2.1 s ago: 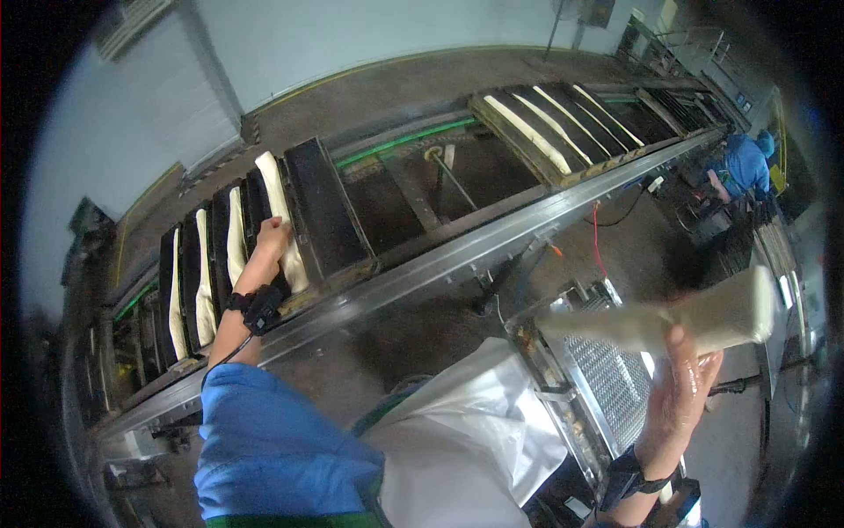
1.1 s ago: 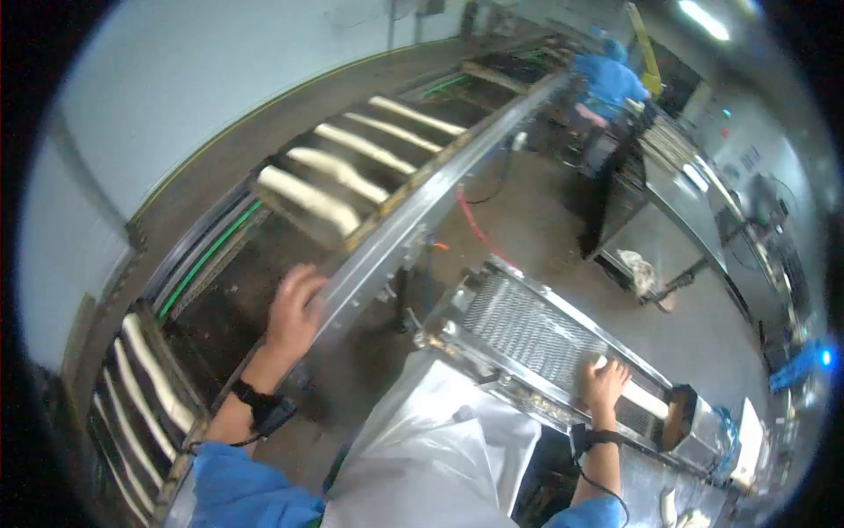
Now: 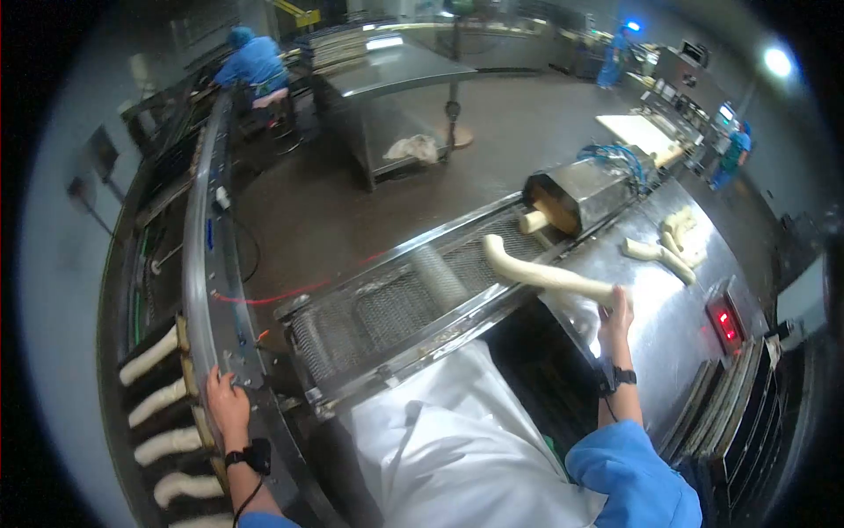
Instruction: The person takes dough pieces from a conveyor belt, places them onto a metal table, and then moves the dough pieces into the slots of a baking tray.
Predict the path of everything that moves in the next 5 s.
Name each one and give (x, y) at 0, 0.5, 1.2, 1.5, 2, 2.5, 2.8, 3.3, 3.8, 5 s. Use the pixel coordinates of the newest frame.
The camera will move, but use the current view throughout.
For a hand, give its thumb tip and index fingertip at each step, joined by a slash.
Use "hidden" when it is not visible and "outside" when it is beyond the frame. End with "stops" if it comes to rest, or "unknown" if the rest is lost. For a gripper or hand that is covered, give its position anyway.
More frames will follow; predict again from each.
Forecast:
dough log: (551, 277) (655, 312) (655, 312) (655, 312) (655, 312) (630, 289) (628, 289) (632, 306) stops
dough log: (533, 222) (533, 222) (517, 244) (519, 258) (625, 305) (606, 294) (607, 294) (620, 314) stops
bent dough log: (661, 255) (661, 255) (661, 255) (661, 255) (661, 255) (661, 255) (661, 255) (661, 265) (662, 274) (667, 310)
dough log: hidden hidden hidden hidden hidden (545, 237) (545, 237) (545, 237) (545, 237) (463, 281)
right hand: (618, 288)/(618, 289) (610, 337)/(621, 324) (451, 285)/(444, 270) (535, 292)/(541, 273) (640, 348)/(664, 347) (619, 342)/(639, 333) (620, 338)/(643, 329) unknown

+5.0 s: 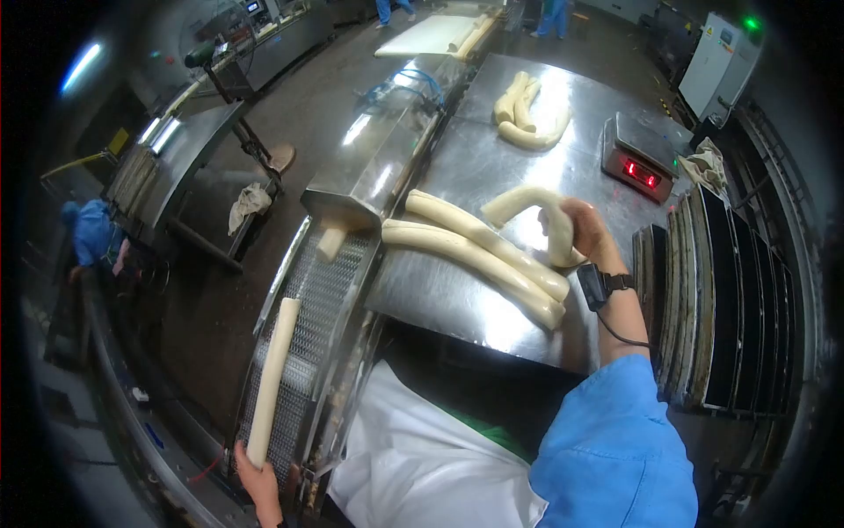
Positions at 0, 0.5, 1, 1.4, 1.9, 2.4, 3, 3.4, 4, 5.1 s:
dough log: (491, 240) (491, 240) (491, 240) (491, 240) (491, 240) (442, 233) (413, 289) stops
dough log: (480, 260) (480, 260) (480, 260) (480, 260) (480, 260) (435, 256) (398, 312) stops
bent dough log: (547, 205) (552, 216) (561, 160) (555, 173) (568, 77) hidden hidden hidden hidden hidden
dough log: (270, 383) (262, 414) (254, 449) (236, 481) (226, 492) (191, 492) (233, 459) outside outside outside
dough log: (331, 242) (331, 242) (331, 242) (331, 242) (331, 242) (331, 242) (266, 406) (239, 482) outside outside
dough log: hidden hidden hidden hidden hidden (355, 218) (355, 218) (355, 218) hidden (291, 344)
left hand: (266, 464)/(242, 445) (269, 465)/(250, 457) (255, 487)/(254, 485) (221, 491)/(226, 478) (203, 490)/(208, 476) (192, 485)/(184, 469) (250, 476)/(244, 475) outside outside outside
right hand: (559, 205)/(544, 208) (562, 208)/(555, 218) (594, 159)/(564, 169) (585, 182)/(565, 172) (569, 75)/(573, 69) (493, 289)/(485, 246) (509, 284)/(499, 246) (370, 344)/(337, 323) (277, 384)/(254, 375) (276, 456)/(259, 446)

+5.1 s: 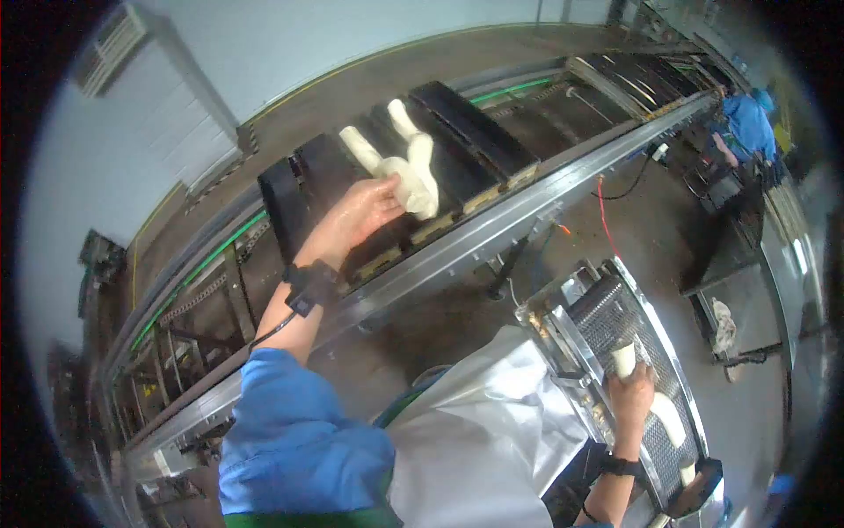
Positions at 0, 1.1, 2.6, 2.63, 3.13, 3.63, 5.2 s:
dough log: outside outside outside outside (639, 505) (391, 165) (264, 249)
dough log: (378, 164) (396, 167) stops
dough log: (419, 152) (433, 148) (433, 148) (433, 148) (385, 165) (354, 193) (227, 248)
dough log: (650, 393) (365, 181) (306, 211) stops
dough log: (687, 473) (685, 444) (357, 186) (355, 188) (300, 202) stops
dough log: hidden hidden (693, 468) (693, 468) (693, 468) (693, 468) (660, 510)
left hand: (384, 175)/(394, 172) (382, 187)/(386, 177) (391, 206)/(379, 185) (385, 206)/(375, 189) (372, 200)/(359, 170) (360, 194)/(346, 186) (257, 227)/(258, 229)
right hand: (619, 378)/(637, 368) (649, 369)/(664, 342) outside outside (649, 503)/(650, 481) (534, 329)/(512, 248) outside

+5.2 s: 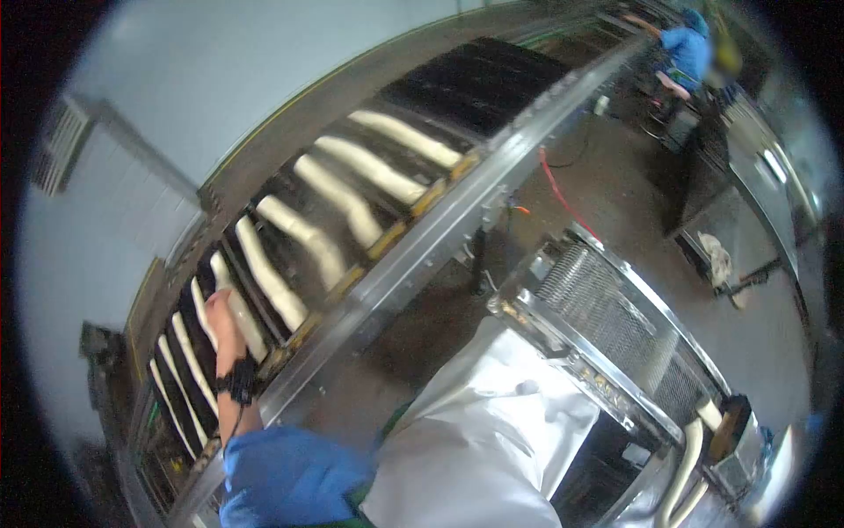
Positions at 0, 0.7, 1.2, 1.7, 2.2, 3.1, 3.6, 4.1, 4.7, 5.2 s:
dough log: (691, 504) (682, 512) (682, 295) (361, 176) (355, 187) stops
dough log: (240, 309) (192, 374) (192, 374) (192, 374) hidden hidden hidden hidden hidden hidden
dough log: (686, 469) (674, 504) (705, 370) (329, 212) stops
dough log: (709, 414) (709, 414) (709, 414) (709, 414) (633, 329) (365, 174) (327, 219) (354, 193) (389, 162) (386, 150)
dough log: hidden hidden hidden hidden (689, 373) (689, 373) (694, 363) (689, 364) (645, 336) (497, 101)
black slotted baking tray: (475, 87) (475, 87) (475, 87) (475, 87) (475, 87) (475, 87) (390, 206) (423, 181) (422, 167) (400, 161)
left hand: (226, 291)/(229, 292) (370, 230)/(372, 209) (374, 214)/(370, 188) (364, 189)/(360, 186) (363, 193)/(365, 185) (378, 190)/(352, 192) (345, 240)/(314, 232) (376, 221)/(336, 200) (453, 181)/(405, 156) (463, 175)/(410, 153)
right hand: (694, 520)/(703, 524) outside/(642, 521) (776, 392)/(746, 337) (569, 269)/(580, 237) (595, 295)/(606, 282) (638, 311)/(650, 278) (658, 355)/(670, 344) (644, 337)/(650, 328) (605, 313)/(617, 308) (604, 131)/(608, 87)

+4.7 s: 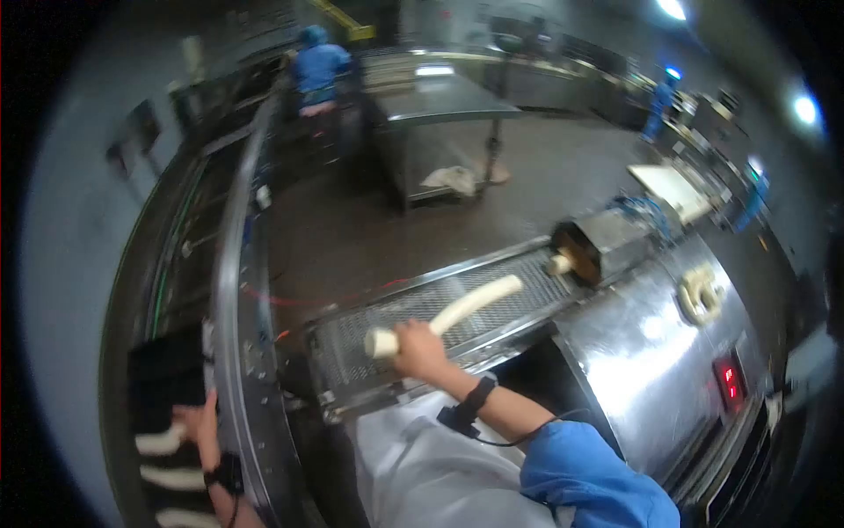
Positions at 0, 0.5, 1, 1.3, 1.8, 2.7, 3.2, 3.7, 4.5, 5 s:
dough log: (161, 442) (152, 440) (152, 443) (153, 444) (153, 457) (155, 461) hidden hidden hidden hidden
dough log: (444, 321) (152, 329) (155, 402) (155, 402) (155, 402) hidden hidden hidden hidden hidden
dough log: (561, 264) (561, 264) (533, 273) (520, 276) (152, 334) (167, 425) hidden hidden hidden hidden
dough log: hidden hidden hidden hidden hidden (553, 269) (544, 275) (535, 280) (633, 343) (633, 343)
black slotted baking tray: (174, 429) (171, 441) (172, 441) (174, 440) (173, 453) (175, 463) hidden hidden hidden hidden
left hand: (212, 393)/(172, 409) (208, 386)/(169, 409) (210, 390)/(175, 392) (209, 387)/(186, 391) (210, 401)/(188, 408) (166, 443)/(175, 446) unknown
right hand: (396, 353)/(400, 337) (181, 309)/(170, 244) (491, 295)/(488, 278) (481, 286)/(477, 270) (208, 273)/(199, 200) (618, 369)/(630, 357) unknown

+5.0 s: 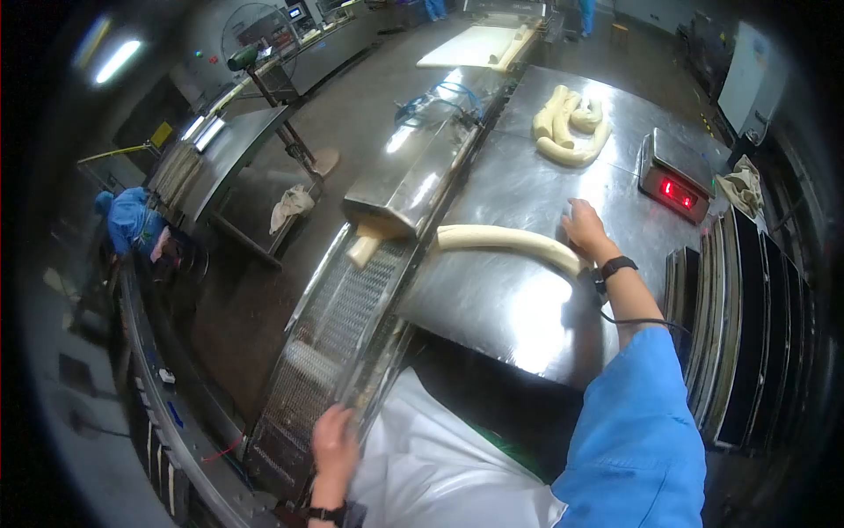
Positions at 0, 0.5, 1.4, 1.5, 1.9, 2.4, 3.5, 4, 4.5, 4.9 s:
dough log: (514, 240) (514, 240) (514, 240) (514, 240) (527, 235) (549, 279) (503, 257) (513, 283) (503, 285) (495, 283)
curved dough log: (574, 156) (575, 154) (588, 104) (584, 89) hidden hidden hidden hidden hidden hidden
dough log: (363, 249) (363, 249) (363, 249) (363, 249) (363, 249) (304, 365) (259, 446) (218, 458) (147, 492) (178, 514)
dough log: hidden hidden hidden hidden hidden (365, 259) (365, 259) (365, 259) (365, 259) (340, 315)
left hand: (352, 433)/(349, 414) (502, 342)/(534, 310) (493, 338)/(529, 307) (491, 339)/(529, 306) (493, 344)/(524, 306) (293, 402)/(268, 390) (280, 480)/(277, 480) (193, 476)/(199, 468) (147, 463)/(146, 461) (275, 407)/(263, 396)
right hand: (564, 218)/(571, 202) (575, 188)/(575, 148) (612, 88)/(609, 85) (607, 83)/(605, 86) (537, 251)/(542, 231) unknown

